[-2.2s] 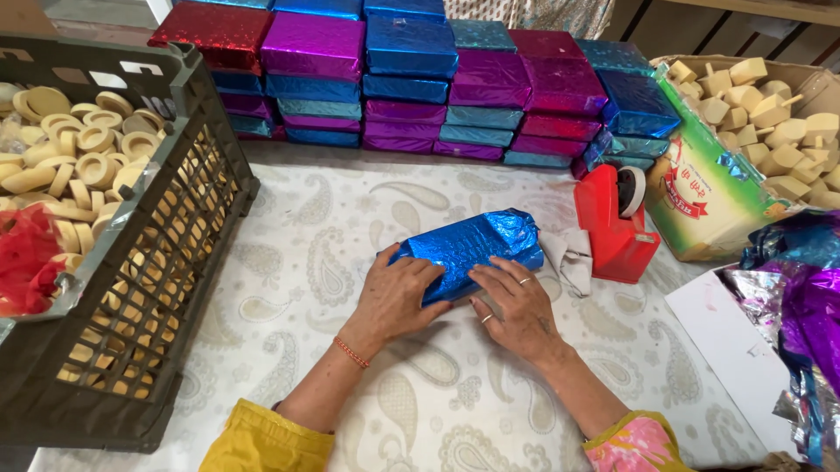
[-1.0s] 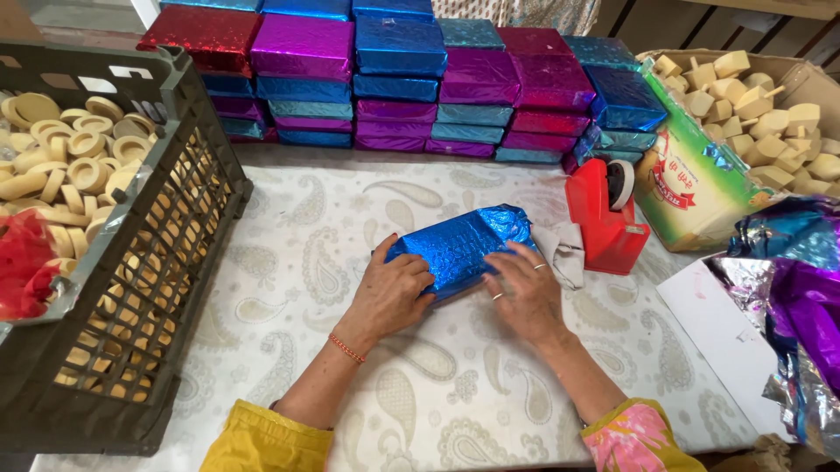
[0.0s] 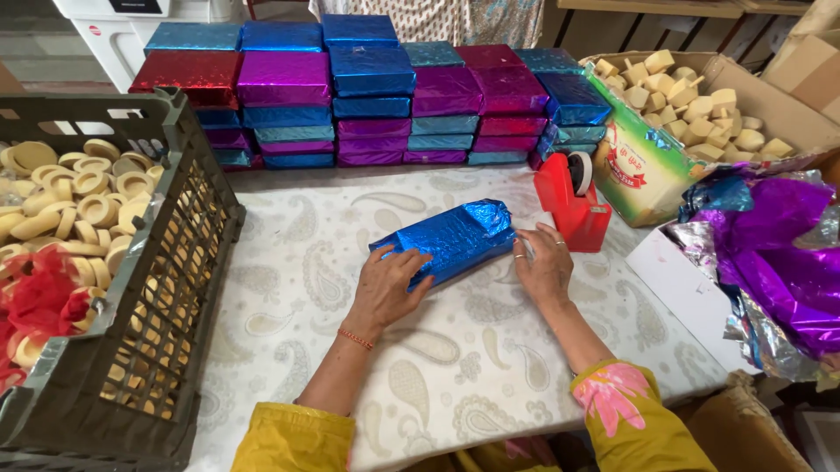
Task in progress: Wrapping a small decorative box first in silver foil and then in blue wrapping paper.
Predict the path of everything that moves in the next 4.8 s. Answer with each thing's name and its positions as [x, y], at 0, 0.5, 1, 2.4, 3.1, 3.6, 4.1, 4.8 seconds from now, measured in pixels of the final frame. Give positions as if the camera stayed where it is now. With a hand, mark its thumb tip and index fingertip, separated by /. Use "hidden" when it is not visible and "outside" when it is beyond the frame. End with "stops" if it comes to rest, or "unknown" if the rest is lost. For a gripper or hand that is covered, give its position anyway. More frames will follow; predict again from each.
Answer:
piece of clear adhesive tape: hidden hidden [599, 203] [599, 204] [604, 210] [599, 212] [601, 215] [606, 221]
right hand: [518, 242]/[519, 232] [555, 222]/[559, 211] [603, 197]/[609, 202] [604, 207]/[608, 201] [612, 211]/[610, 218] [602, 216]/[600, 221] [601, 218]/[598, 223] [604, 226]/[601, 227]

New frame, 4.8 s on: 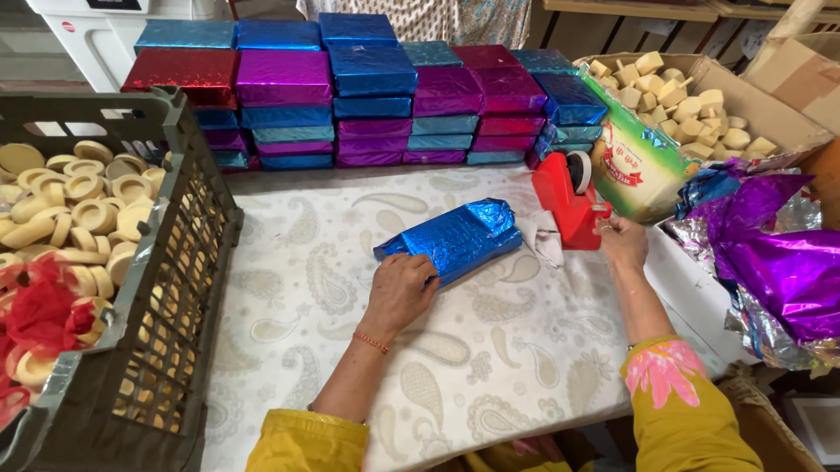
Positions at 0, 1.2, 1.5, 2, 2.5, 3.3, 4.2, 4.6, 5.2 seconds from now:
box wrapped in shiny blue foil paper: [453, 241] [448, 240] [447, 238] [446, 240] [451, 246] [455, 245] [447, 246] [437, 249] [479, 272]
piece of clear adhesive tape: [602, 220] [440, 269] [439, 268] [443, 275] hidden hidden hidden hidden hidden
left hand: [437, 281]/[433, 278] [426, 275]/[434, 252] [426, 276]/[434, 254] [425, 277]/[434, 255] [417, 256]/[411, 230] [408, 244]/[393, 221] [436, 266]/[417, 253] [435, 262]/[412, 244] [433, 286]/[445, 251]
right hand: [601, 225]/[598, 227] [441, 266]/[444, 275] [439, 267]/[450, 276] [444, 278]/[464, 290] [480, 253]/[483, 268] [486, 243]/[480, 266] [476, 257]/[472, 242] [475, 261]/[472, 235] [478, 280]/[491, 230]

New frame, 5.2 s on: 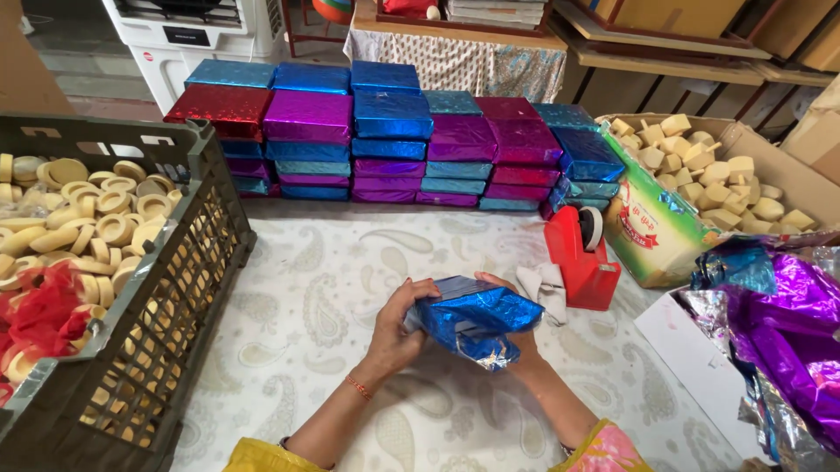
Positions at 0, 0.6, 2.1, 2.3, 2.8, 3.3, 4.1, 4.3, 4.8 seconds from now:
box wrapped in shiny blue foil paper: [470, 319] [452, 318] [457, 328] [463, 329] [463, 328] [458, 325] [442, 306] [449, 311] [451, 312]
left hand: [422, 328]/[436, 294] [448, 335]/[429, 285] [455, 351]/[444, 303] [465, 340]/[455, 300] [453, 315]/[451, 307] [450, 363]/[439, 291] [440, 331]/[425, 297] [444, 338]/[432, 301] [441, 346]/[436, 296]
right hand: [470, 327]/[488, 277] [464, 322]/[473, 286] [465, 328]/[473, 311] [466, 328]/[472, 313] [463, 324]/[474, 307] [466, 320]/[477, 299] [457, 359]/[468, 352] [449, 351]/[451, 335] [449, 338]/[453, 317]

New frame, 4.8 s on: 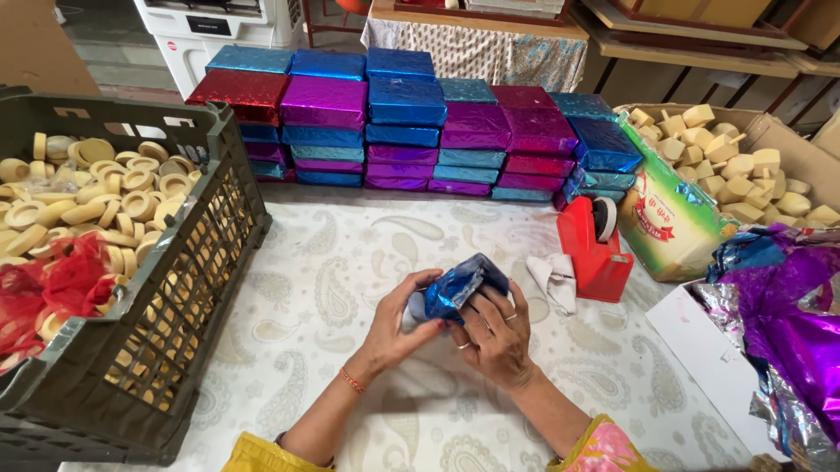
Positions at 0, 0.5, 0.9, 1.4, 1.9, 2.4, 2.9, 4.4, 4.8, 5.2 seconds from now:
left hand: [444, 325]/[441, 276] [458, 267]/[457, 259] [465, 284]/[461, 264] [455, 303]/[443, 259] [458, 296]/[445, 265] [459, 295]/[446, 273] [463, 287]/[457, 268] [465, 311]/[453, 275] [461, 307]/[455, 291] [462, 305]/[453, 278]
right hand: [453, 318]/[457, 297] [454, 315]/[459, 294] [456, 313]/[462, 290] [457, 312]/[464, 291] [472, 316]/[487, 304] [470, 314]/[477, 303] [463, 309]/[466, 289] [458, 317]/[474, 292] [470, 317]/[487, 302] [471, 306]/[475, 290]

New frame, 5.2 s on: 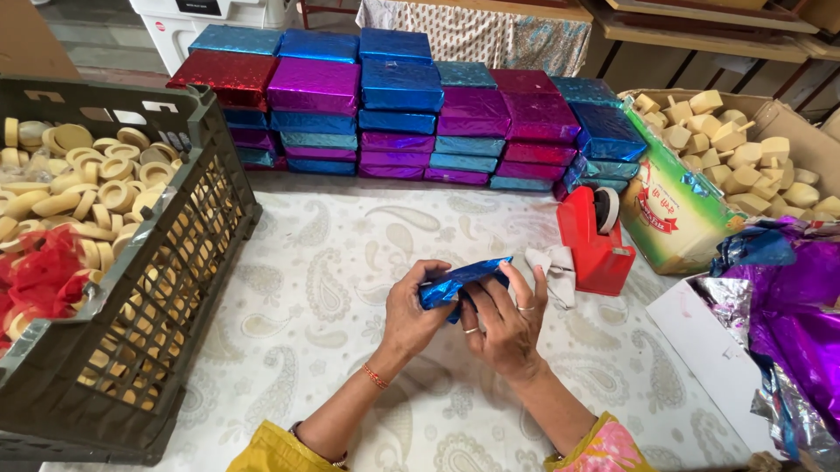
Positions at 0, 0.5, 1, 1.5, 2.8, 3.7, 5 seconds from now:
left hand: [456, 298]/[448, 271] [449, 277]/[450, 271] [456, 302]/[451, 274] [459, 285]/[447, 279] [454, 278]/[445, 281] [458, 282]/[450, 280] [484, 274]/[472, 277]
right hand: [466, 299]/[470, 282] [463, 298]/[467, 279] [465, 303]/[469, 286] [483, 297]/[503, 281] [477, 296]/[492, 279] [482, 291]/[493, 290] [478, 298]/[485, 282]

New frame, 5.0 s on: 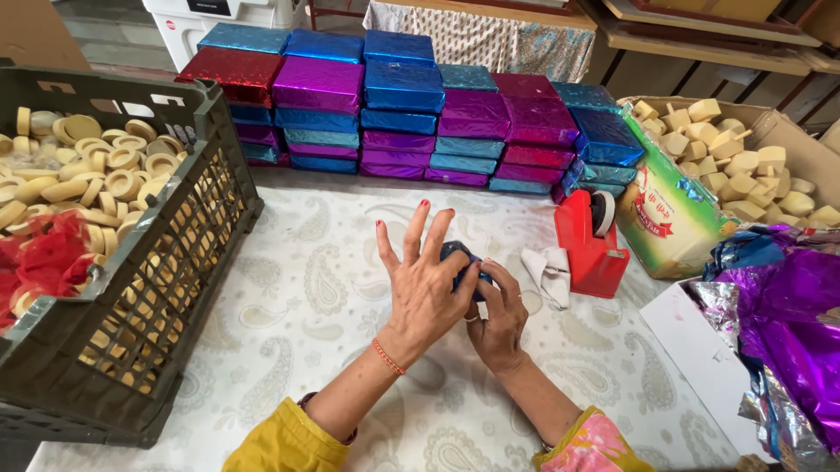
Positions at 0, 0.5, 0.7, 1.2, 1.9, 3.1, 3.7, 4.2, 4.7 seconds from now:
box wrapped in shiny blue foil paper: [463, 273] [452, 279] [452, 277] [452, 277] [450, 277] stops
left hand: [475, 266]/[463, 270] [453, 287]/[425, 240] [452, 277]/[429, 237] [463, 282]/[439, 246] [448, 263]/[437, 248] [435, 257]/[427, 252] [431, 278]/[424, 273] [440, 277]/[434, 271] [436, 279]/[428, 254]

